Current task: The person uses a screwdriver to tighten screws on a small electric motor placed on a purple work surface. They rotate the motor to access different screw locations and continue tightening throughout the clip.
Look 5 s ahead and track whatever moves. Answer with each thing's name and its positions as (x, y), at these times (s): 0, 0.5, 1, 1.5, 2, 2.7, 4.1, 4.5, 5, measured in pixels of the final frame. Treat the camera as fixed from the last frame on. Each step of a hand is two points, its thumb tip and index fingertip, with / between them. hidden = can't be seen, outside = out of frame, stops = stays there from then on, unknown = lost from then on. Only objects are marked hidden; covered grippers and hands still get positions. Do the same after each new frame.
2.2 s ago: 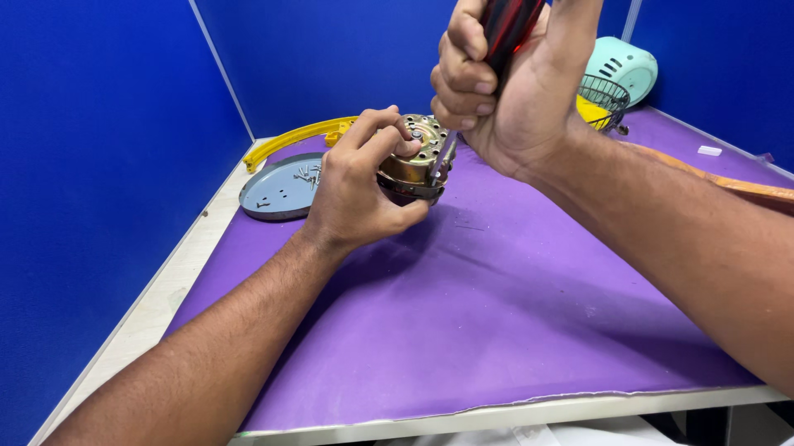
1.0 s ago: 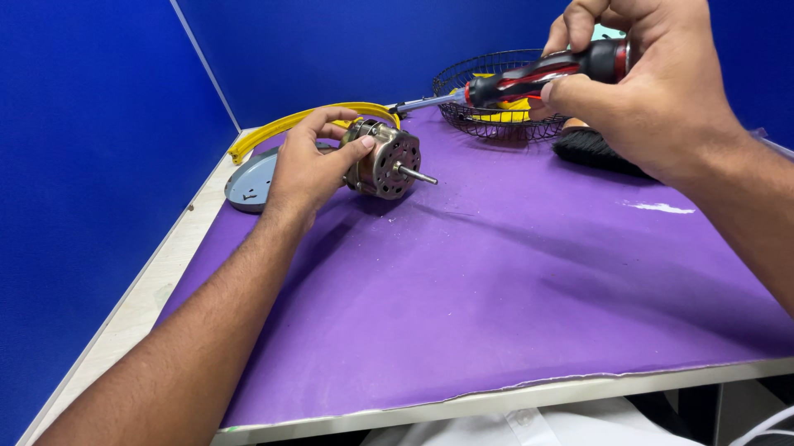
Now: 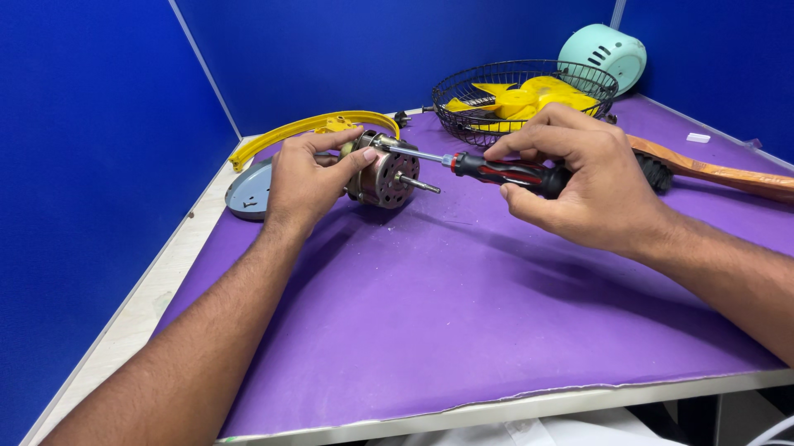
red and black screwdriver: (479, 166) (486, 161) (479, 165) (477, 164) (473, 176) (470, 170) (471, 172) (463, 173) (456, 188)
left hand: (375, 158)/(360, 129) (370, 155)/(357, 131) (370, 156)/(356, 134) (373, 155)/(355, 129) (373, 155)/(357, 130) (360, 153)/(358, 136) (341, 156)/(344, 149) (340, 169)/(340, 158) (339, 171)/(340, 157)
right hand: (509, 193)/(496, 157) (516, 185)/(505, 154) (508, 187)/(497, 155) (504, 185)/(493, 155) (496, 209)/(480, 165) (502, 187)/(483, 157) (505, 203)/(491, 160) (493, 194)/(478, 158) (486, 188)/(473, 203)

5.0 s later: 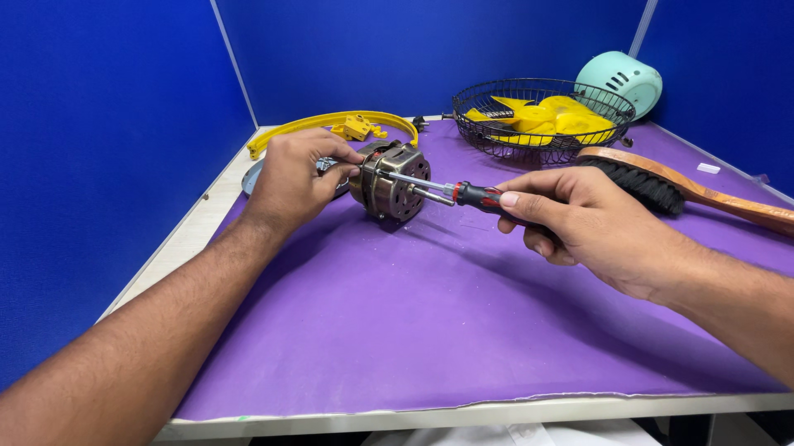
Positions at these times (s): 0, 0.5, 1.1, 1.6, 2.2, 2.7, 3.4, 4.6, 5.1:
red and black screwdriver: (471, 196) (472, 195) (467, 195) (476, 196) (490, 196) (494, 196) (500, 198) (486, 204) (483, 205)
left hand: (355, 169)/(357, 155) (352, 165)/(355, 157) (352, 159)/(350, 157) (310, 173)/(310, 164) (304, 193)/(300, 168) (313, 177)/(326, 164) (314, 182)/(320, 169) (343, 160)/(345, 161) (356, 160)/(356, 161)
right hand: (502, 198)/(486, 212) (508, 194)/(496, 214) (497, 231)/(480, 185) (507, 226)/(501, 185) (525, 222)/(521, 187) (527, 223)/(524, 186) (533, 226)/(528, 191) (516, 230)/(517, 203) (512, 232)/(510, 206)

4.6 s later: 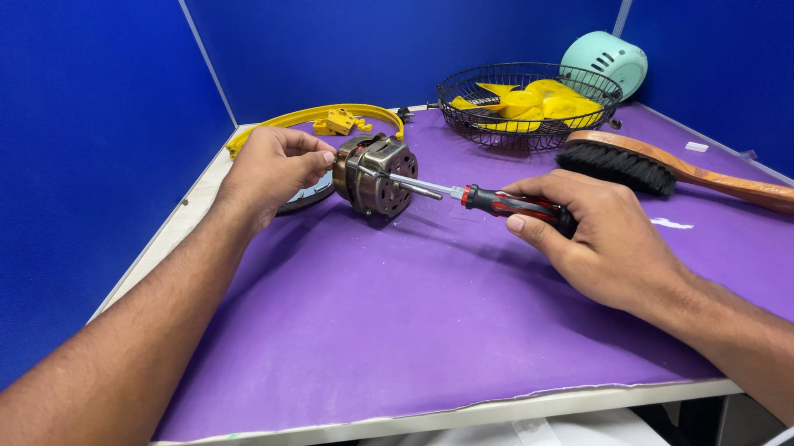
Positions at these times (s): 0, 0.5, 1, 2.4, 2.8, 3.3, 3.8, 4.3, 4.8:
left hand: (331, 158)/(333, 159) (343, 158)/(344, 158) (371, 184)/(348, 167) (341, 161)/(347, 162) (341, 159)/(352, 162) (382, 194)/(353, 167) (386, 189)/(348, 168) stops
right hand: (511, 224)/(510, 195) (507, 226)/(504, 198) (503, 225)/(503, 198) (502, 221)/(500, 195) (503, 221)/(503, 197) (502, 223)/(498, 185) (506, 248)/(498, 199) (501, 222)/(497, 198) (513, 202)/(501, 190)

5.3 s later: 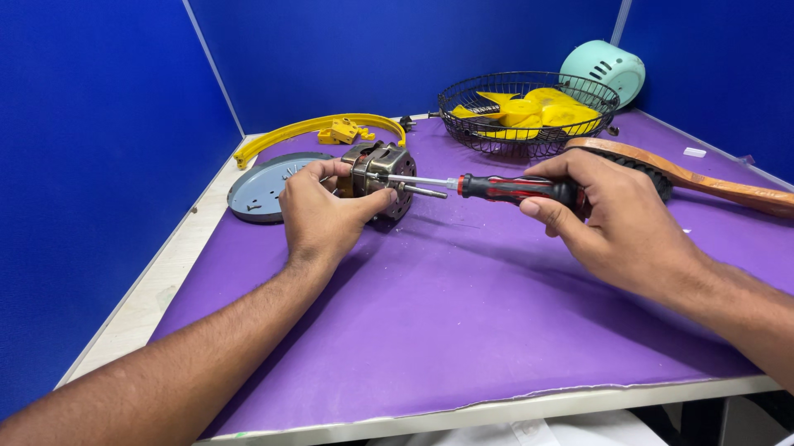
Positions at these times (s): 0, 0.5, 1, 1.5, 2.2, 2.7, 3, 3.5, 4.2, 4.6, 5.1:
small metal electric motor: (377, 181) (377, 181) (379, 171) (397, 144) (400, 141) (401, 143) (401, 144) (398, 147) (392, 148) stops
red and black screwdriver: (484, 187) (479, 199) (473, 193) (444, 162) (447, 168) (447, 170) (453, 163) (447, 171) stops
left hand: (388, 195)/(350, 176) (389, 194)/(353, 178) (388, 185)/(354, 169) (395, 153)/(377, 137) (396, 153)/(381, 134) (397, 154)/(383, 136) (397, 154)/(382, 136) (403, 154)/(374, 138) (396, 157)/(372, 142) stops
right hand: (533, 211)/(542, 190) (520, 233)/(527, 200) (508, 228)/(509, 184) (456, 174)/(468, 178) (472, 166)/(463, 177) (468, 198)/(464, 173) (486, 152)/(470, 169) (469, 200)/(472, 171) (469, 192)/(474, 166) (479, 169)/(473, 184) (477, 170)/(472, 181)

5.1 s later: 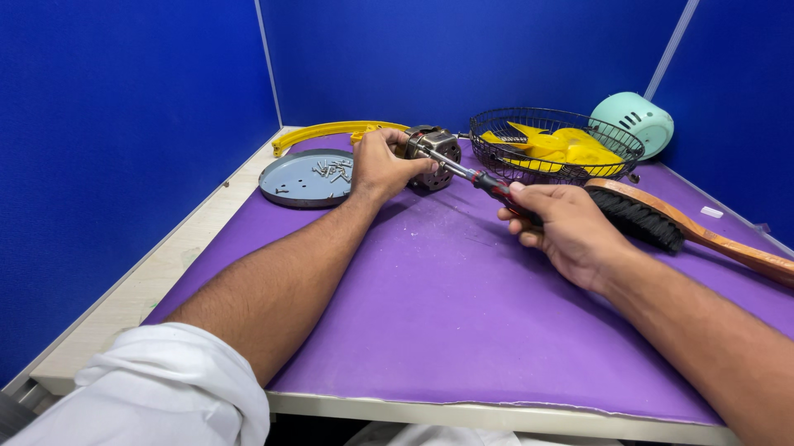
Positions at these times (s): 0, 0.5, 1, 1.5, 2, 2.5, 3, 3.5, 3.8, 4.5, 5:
right hand: (511, 189)/(504, 199) (512, 200)/(510, 198) (513, 207)/(516, 195) (523, 179)/(523, 202) (509, 197)/(516, 201) (509, 203)/(513, 206) (519, 191)/(512, 214) (515, 213)/(519, 200) (528, 190)/(516, 208) (527, 197)/(516, 214) (527, 199)/(517, 210)

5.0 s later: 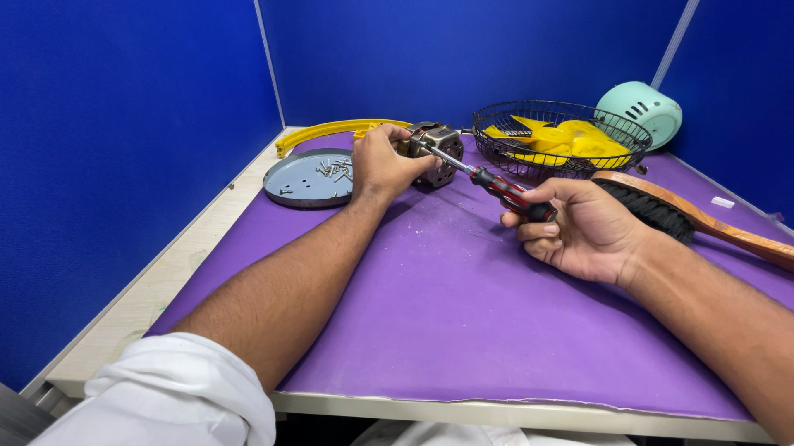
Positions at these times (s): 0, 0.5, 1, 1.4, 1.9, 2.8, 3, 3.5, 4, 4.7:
right hand: (530, 194)/(519, 205) (517, 211)/(523, 205) (514, 214)/(513, 192) (523, 197)/(519, 191) (523, 193)/(521, 192) (506, 225)/(510, 207) (511, 217)/(517, 191) (508, 222)/(504, 199) (513, 197)/(511, 203) (519, 197)/(511, 190)

